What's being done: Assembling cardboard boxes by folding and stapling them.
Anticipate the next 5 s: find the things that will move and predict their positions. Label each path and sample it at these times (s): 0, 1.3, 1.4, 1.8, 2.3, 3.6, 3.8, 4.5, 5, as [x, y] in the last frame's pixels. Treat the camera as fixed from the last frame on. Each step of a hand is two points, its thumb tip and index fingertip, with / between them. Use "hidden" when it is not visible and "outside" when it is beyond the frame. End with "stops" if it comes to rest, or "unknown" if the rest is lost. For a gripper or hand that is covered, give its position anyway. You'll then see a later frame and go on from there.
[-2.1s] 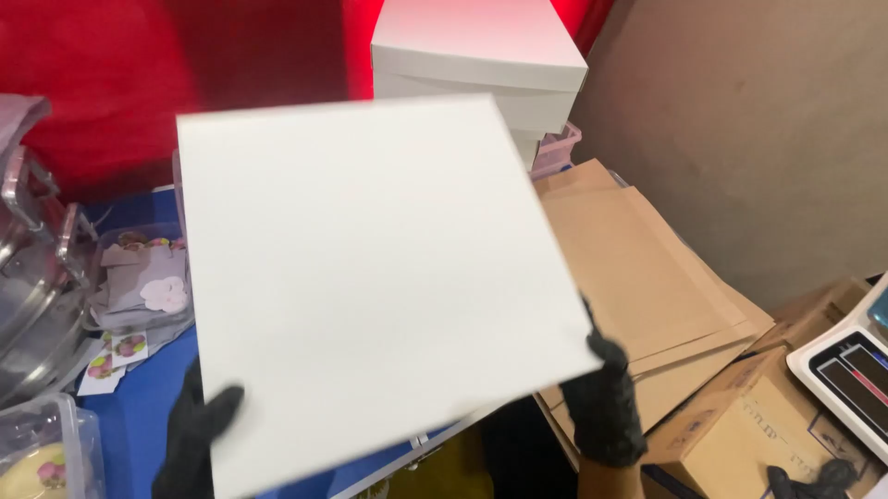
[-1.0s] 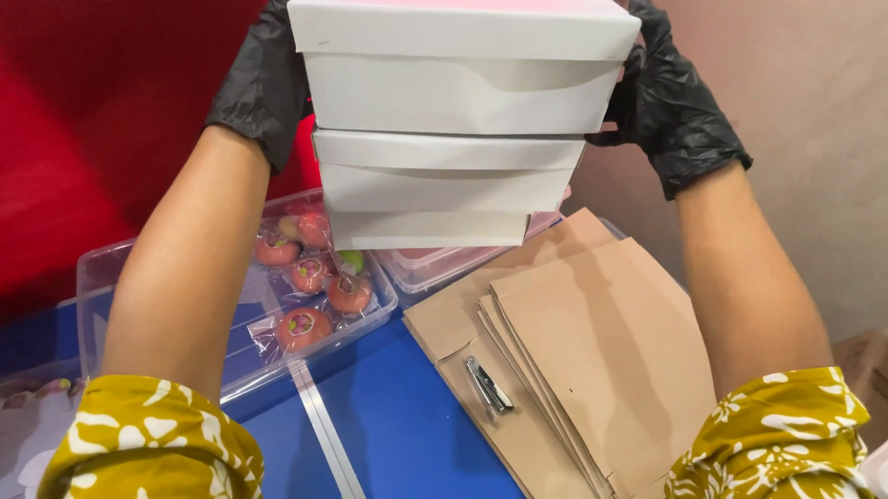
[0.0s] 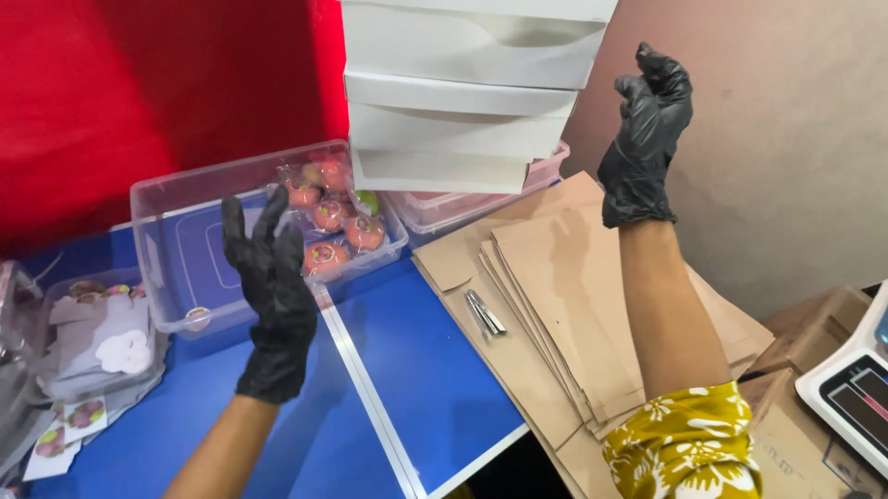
white lidded cardboard box: [472, 39] [479, 31] [481, 35] [484, 27] [383, 188] [326, 423] [330, 425] [333, 406] [312, 410]
left hand: [287, 232]/[228, 200] outside unknown
right hand: [628, 83]/[643, 54] outside outside outside [561, 193]/[529, 177] [464, 420]/[457, 384] [498, 392]/[483, 351] [492, 427]/[498, 420] [472, 480]/[479, 461]

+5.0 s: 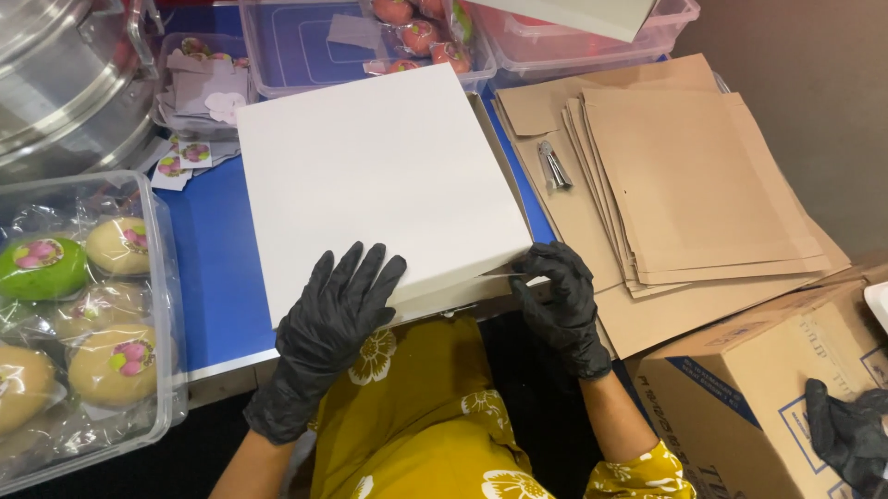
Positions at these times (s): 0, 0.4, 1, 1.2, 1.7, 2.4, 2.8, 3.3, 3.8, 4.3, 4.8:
white lidded cardboard box: [377, 187] [382, 183] [382, 188] [381, 188] [391, 177] [393, 162] [400, 188] [398, 182] [394, 184] stops
left hand: [399, 312]/[402, 267] [390, 297]/[390, 254] [392, 310]/[394, 264] [387, 315]/[394, 268] [401, 306]/[396, 261] [306, 197]/[268, 147] [316, 206]/[283, 162] [358, 321]/[349, 245] [352, 296]/[339, 247] [350, 298]/[340, 245] [353, 306]/[336, 254]
right hand: [507, 277]/[519, 261] [477, 299]/[481, 274] [443, 323]/[429, 308] [500, 290]/[491, 271] [510, 181]/[511, 144] [480, 117]/[498, 114] [499, 170]/[508, 161] [477, 298]/[457, 247] [449, 279]/[453, 242] [441, 275]/[444, 242] [447, 309]/[446, 257]

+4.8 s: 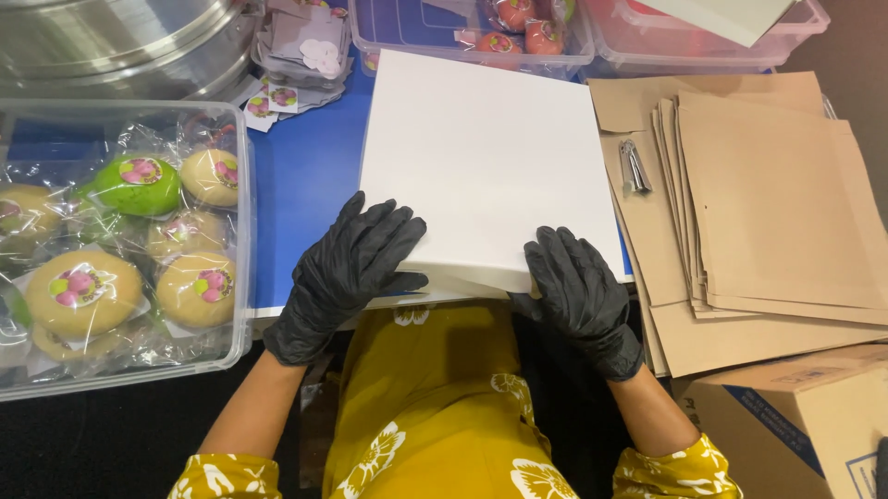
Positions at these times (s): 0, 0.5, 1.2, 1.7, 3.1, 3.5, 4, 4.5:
left hand: [427, 284]/[425, 230] [425, 277]/[416, 228] [411, 276]/[408, 228] [407, 275]/[387, 221] [386, 274]/[368, 203] [385, 267]/[362, 204] [389, 274]/[366, 214] [397, 285]/[377, 233]
right hand: [516, 303]/[527, 251] [512, 301]/[529, 244] [450, 284]/[420, 261] [445, 293]/[427, 262] [400, 278]/[383, 244] [392, 282]/[379, 247] [406, 302]/[386, 266] [512, 304]/[508, 273]

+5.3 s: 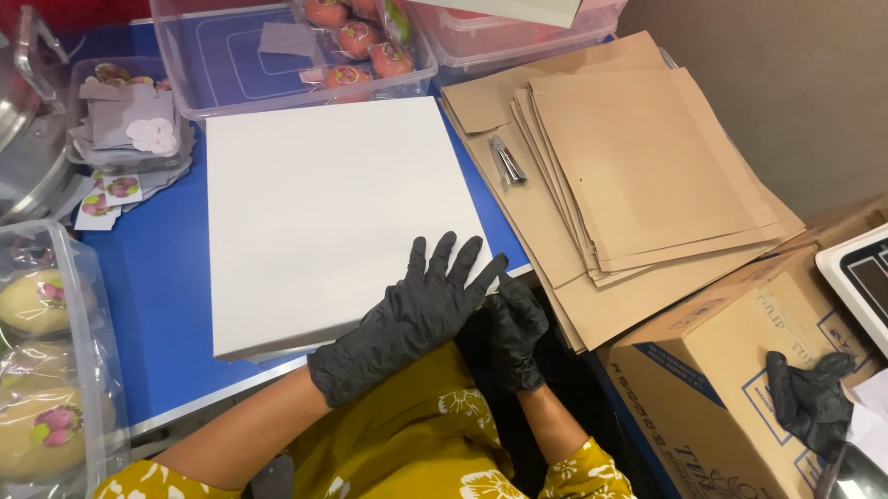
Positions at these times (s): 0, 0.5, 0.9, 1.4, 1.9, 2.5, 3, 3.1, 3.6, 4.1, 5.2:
white lidded cardboard box: [340, 222] [342, 219] [343, 219] [350, 217] [350, 212] [349, 210] [360, 217] [359, 218] [362, 217] [360, 218] [354, 204]
left hand: [490, 297]/[503, 259] [495, 297]/[504, 255] [494, 294]/[509, 255] [397, 312]/[445, 253] [427, 322]/[447, 253] [342, 279]/[322, 210] [296, 190]/[283, 142] [275, 184]/[263, 138] [309, 158]/[301, 114] [298, 162]/[297, 126] [312, 106]/[315, 110]
right hand: [488, 296]/[505, 284] [486, 283]/[493, 285] [481, 290]/[488, 285] [505, 277]/[511, 261] [468, 269]/[481, 225] [411, 271]/[415, 206] [393, 158]/[402, 108] [396, 157]/[406, 109] [377, 138]/[373, 88] [413, 102]/[385, 74] [346, 192]/[322, 129]

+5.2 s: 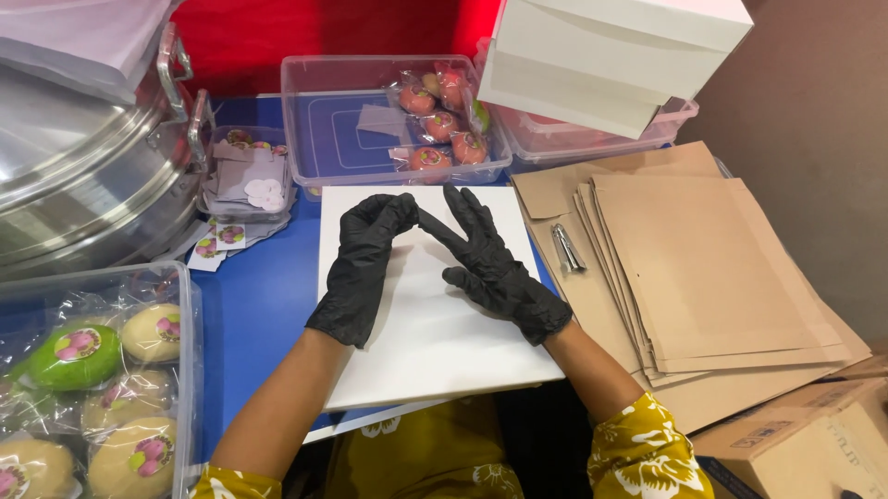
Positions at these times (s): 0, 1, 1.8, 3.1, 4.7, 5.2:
white lidded cardboard box: [437, 288] [432, 292] [431, 302] [492, 282] outside outside
left hand: [410, 196]/[411, 198] [399, 259]/[383, 217] [305, 492]/[300, 447] [374, 401]/[380, 348] outside outside
right hand: [434, 278]/[419, 219] [420, 291]/[402, 239] [533, 307]/[549, 297] [661, 351]/[636, 295] [866, 61]/[843, 52] outside

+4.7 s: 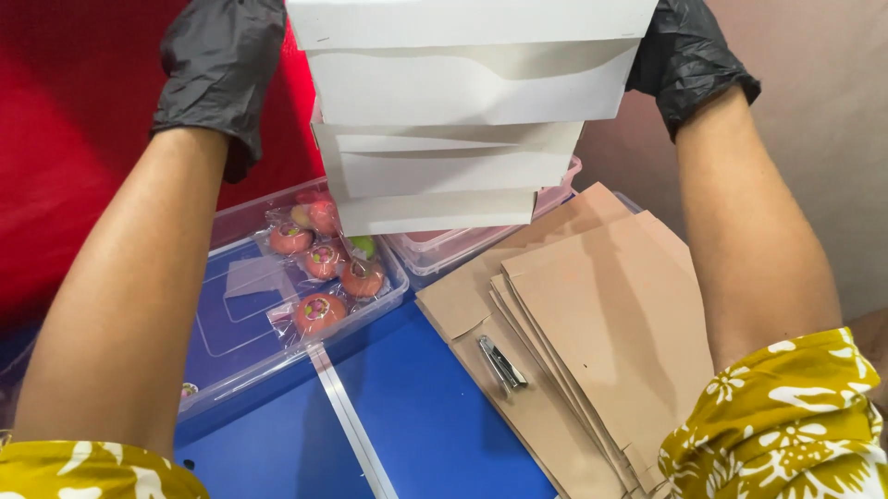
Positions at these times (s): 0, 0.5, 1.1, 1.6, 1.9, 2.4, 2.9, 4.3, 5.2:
white lidded cardboard box: [469, 58] [477, 52] [458, 178] [458, 178] [458, 178] [458, 178] hidden hidden hidden
flat brown cardboard sheet: [617, 330] [617, 330] [617, 330] [617, 330] [659, 340] [648, 336] [644, 346] outside outside
left hand: [228, 14]/[251, 30] [282, 15]/[270, 31] [316, 127]/[272, 67] [363, 431]/[333, 391] [353, 436]/[321, 401] [349, 431]/[319, 402] [361, 428]/[330, 395] [259, 480]/[252, 452] [247, 484]/[243, 465]
right hand: [724, 117]/[697, 106] outside outside [537, 326]/[562, 298] [548, 333]/[560, 318] [547, 311]/[550, 310] [552, 309]/[564, 299] [300, 447]/[291, 433] [267, 452]/[238, 443]

